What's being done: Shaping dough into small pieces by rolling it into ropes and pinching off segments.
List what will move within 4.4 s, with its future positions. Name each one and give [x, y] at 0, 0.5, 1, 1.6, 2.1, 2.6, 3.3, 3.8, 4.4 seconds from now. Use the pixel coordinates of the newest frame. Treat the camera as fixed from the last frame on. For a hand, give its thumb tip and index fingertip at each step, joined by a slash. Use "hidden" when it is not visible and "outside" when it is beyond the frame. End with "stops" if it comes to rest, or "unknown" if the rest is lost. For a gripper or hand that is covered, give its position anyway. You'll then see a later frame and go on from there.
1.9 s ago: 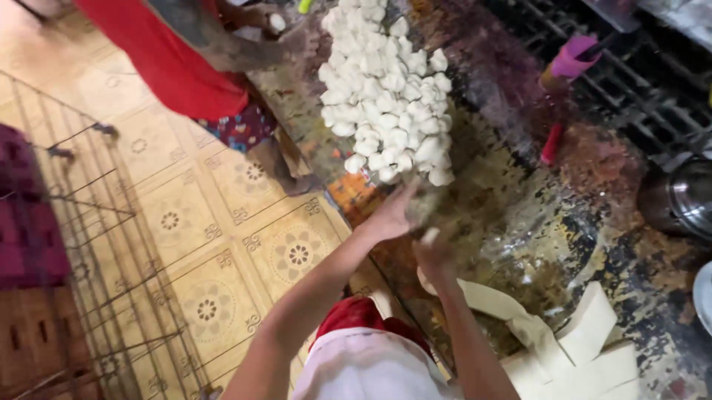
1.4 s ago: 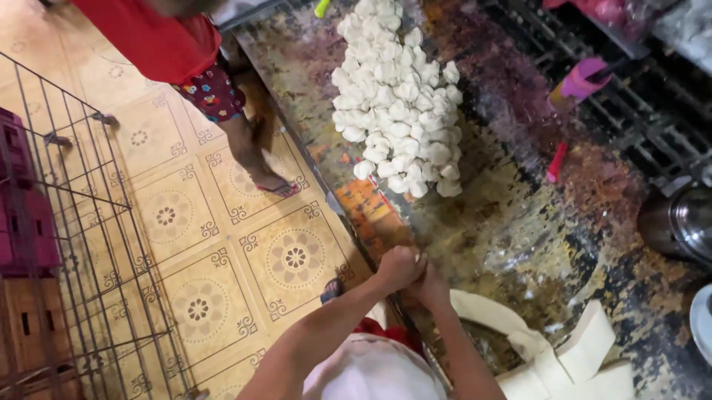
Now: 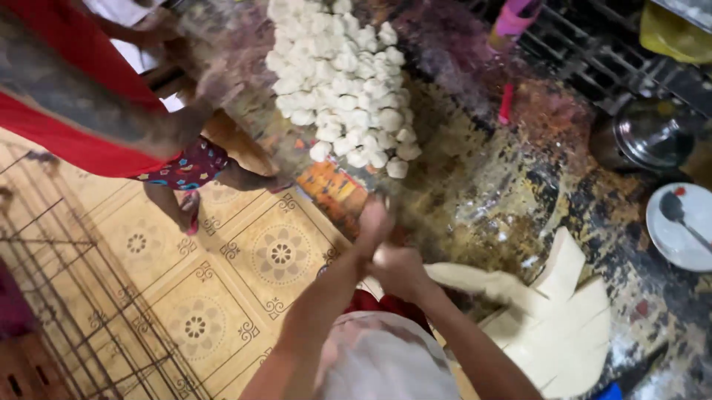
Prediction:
dough rope: [462, 278] [467, 293] [478, 301] [475, 281] [459, 280] [472, 282] [428, 272] [459, 293] [462, 299]
left hand: [400, 213]/[387, 209] [402, 262]/[408, 254] [414, 260]/[410, 264] [402, 200]/[393, 203] [394, 266]/[407, 257] [416, 258]/[415, 255] [410, 214]/[396, 191] [410, 264]/[412, 261] [426, 244]/[418, 249]
right hand: [372, 258]/[391, 264] [409, 277]/[410, 269] [405, 275]/[408, 265] [408, 242]/[415, 235] [398, 276]/[399, 258] [424, 269]/[425, 243] [420, 235]/[424, 237] [413, 271]/[415, 264] [412, 262]/[416, 268]

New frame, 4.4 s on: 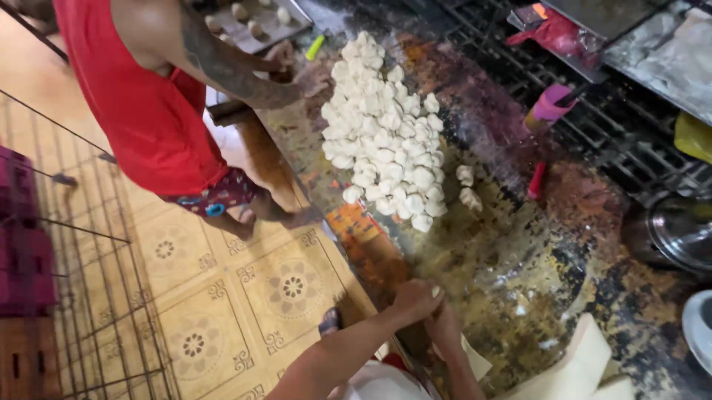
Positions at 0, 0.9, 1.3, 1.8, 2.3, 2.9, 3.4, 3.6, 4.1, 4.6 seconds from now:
dough rope: [472, 358] [437, 321] [427, 311] [437, 335] [411, 308] [417, 305] [420, 297] [411, 292] [413, 302] [414, 313]
left hand: [443, 292]/[434, 296] [435, 305]/[440, 301] [432, 308]/[433, 296] [433, 296]/[424, 302] [415, 269]/[407, 272] [420, 306]/[422, 293] [426, 298]/[414, 298] [417, 286]/[407, 287] [404, 305]/[416, 289] [428, 322]/[420, 314]
right hand: [425, 309]/[429, 316] [434, 330]/[449, 312] [412, 326]/[430, 310] [421, 314]/[426, 310] [406, 315]/[412, 316] [410, 322]/[421, 308] [416, 315]/[419, 310] [409, 310]/[412, 309] [387, 313]/[405, 282] [417, 336]/[432, 317]

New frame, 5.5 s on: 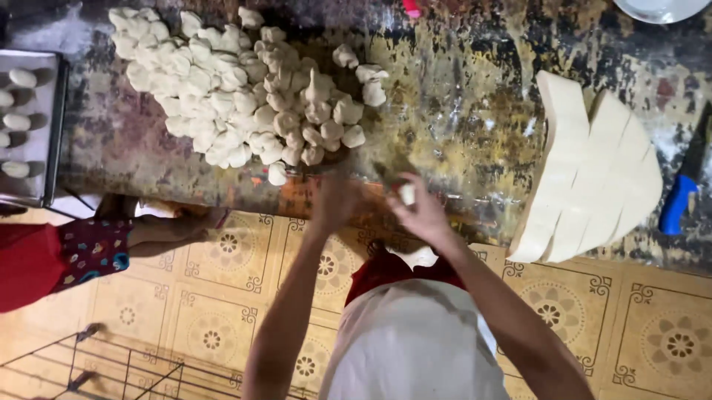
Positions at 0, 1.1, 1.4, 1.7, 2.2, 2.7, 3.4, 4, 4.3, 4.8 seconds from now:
long dough strip: [553, 167] [598, 149] [563, 144] [466, 191] [463, 204] [475, 178] [482, 190] [448, 211] [484, 200] [511, 202]
left hand: [369, 189]/[363, 166] [564, 103]/[600, 83] [495, 175]/[502, 150] [413, 219]/[403, 179] [432, 210]/[423, 188] [449, 181]/[436, 159] [412, 193]/[408, 169] [373, 227]/[367, 217] [392, 240]/[392, 231] [402, 216]/[402, 224]
right hand: [393, 211]/[394, 189] [547, 216]/[568, 194] [521, 219]/[567, 200] [516, 219]/[542, 194] [528, 227]/[522, 203] [495, 178]/[495, 146] [423, 205]/[425, 177] [408, 229]/[402, 203] [411, 250]/[405, 231] [418, 243]/[420, 235]

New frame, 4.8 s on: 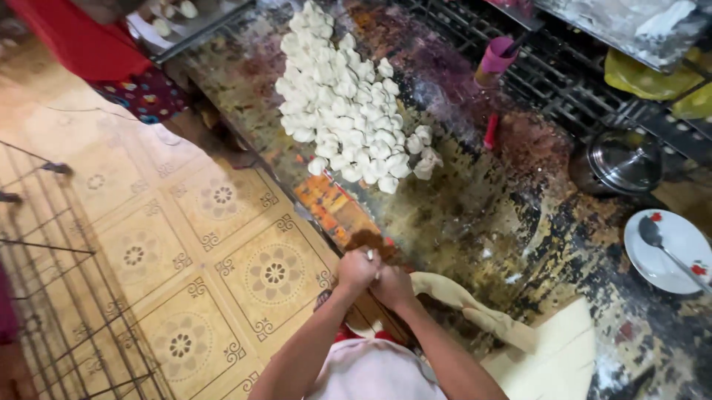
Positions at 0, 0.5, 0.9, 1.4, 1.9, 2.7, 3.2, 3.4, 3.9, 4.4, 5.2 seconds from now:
long dough strip: [458, 298] [477, 312] [466, 298] [472, 301] [474, 299] [465, 303] [465, 307] [472, 312] [464, 307] [469, 314] [463, 306]
left hand: [377, 250]/[371, 257] [383, 189]/[375, 163] [385, 259]/[382, 258] [396, 237]/[389, 245] [392, 238]/[391, 238] [401, 266]/[402, 256] [396, 240]/[391, 243] [402, 214]/[390, 179] [409, 257]/[401, 263] [404, 217]/[389, 187] [418, 260]/[406, 267]
right hand: [371, 278]/[377, 275] [380, 244]/[396, 230] [385, 278]/[396, 254] [390, 268]/[396, 268] [419, 233]/[442, 219] [401, 281]/[419, 255] [396, 272]/[400, 273] [395, 241]/[400, 239] [394, 279]/[405, 261] [400, 251]/[409, 245] [405, 276]/[409, 269]

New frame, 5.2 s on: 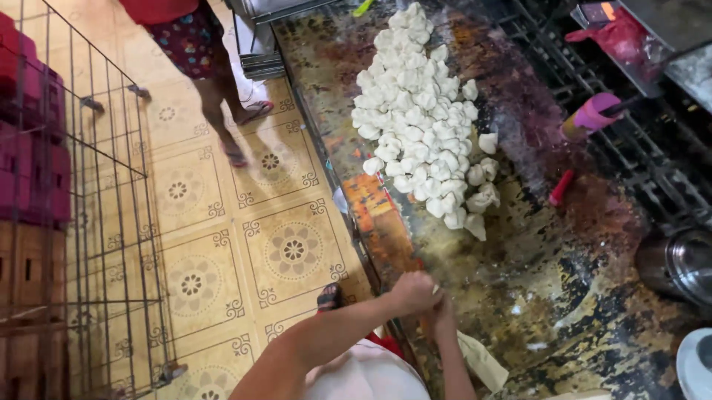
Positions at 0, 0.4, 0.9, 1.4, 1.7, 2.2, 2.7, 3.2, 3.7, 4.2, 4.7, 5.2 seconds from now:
long dough strip: [473, 353] [484, 347] [477, 351] [474, 349] [459, 313] [463, 338] [461, 346] [441, 309] [460, 314] [454, 312] [456, 280] [436, 291]
left hand: [441, 292]/[426, 295] [452, 255]/[442, 234] [439, 304]/[442, 289] [450, 282]/[435, 288] [468, 249]/[466, 213] [434, 308]/[437, 296] [444, 286]/[437, 286] [460, 255]/[453, 235] [437, 295]/[430, 294] [441, 282]/[431, 284] [456, 255]/[454, 221] [437, 299]/[438, 295]
right hand: [421, 303]/[427, 297] [445, 294]/[439, 293] [431, 314]/[446, 298] [438, 294]/[435, 302] [452, 286]/[453, 284] [444, 309]/[443, 298] [427, 303]/[436, 305] [437, 311]/[447, 311] [431, 313]/[456, 288] [434, 314]/[437, 318] [431, 290]/[444, 276] [433, 311]/[439, 299]

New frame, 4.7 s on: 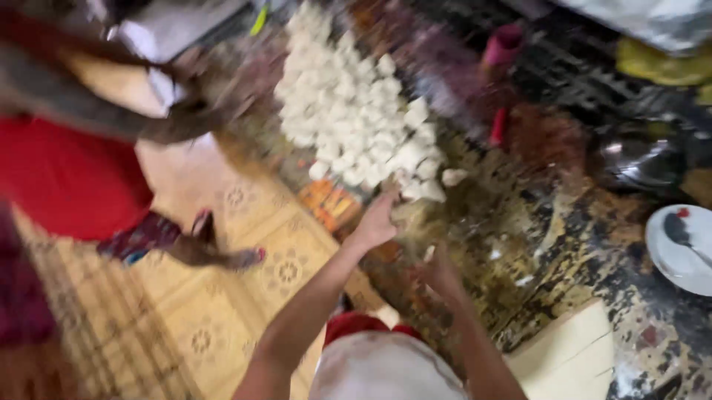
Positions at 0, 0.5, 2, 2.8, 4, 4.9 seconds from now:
long dough strip: [429, 256] [416, 273] [411, 286] [307, 286] hidden hidden
thick dough strip: [553, 337] [553, 337] [553, 337] [553, 337] [573, 361] [440, 300]
left hand: [414, 235]/[402, 203] [419, 280]/[420, 276] [412, 276]/[409, 287] [392, 207]/[385, 188] [609, 337]/[622, 330] [418, 309]/[424, 281]
right hand: [409, 274]/[419, 256] [420, 293]/[422, 279] [404, 300]/[418, 274] [381, 265]/[387, 273] [588, 372]/[620, 359] [444, 366]/[458, 348]

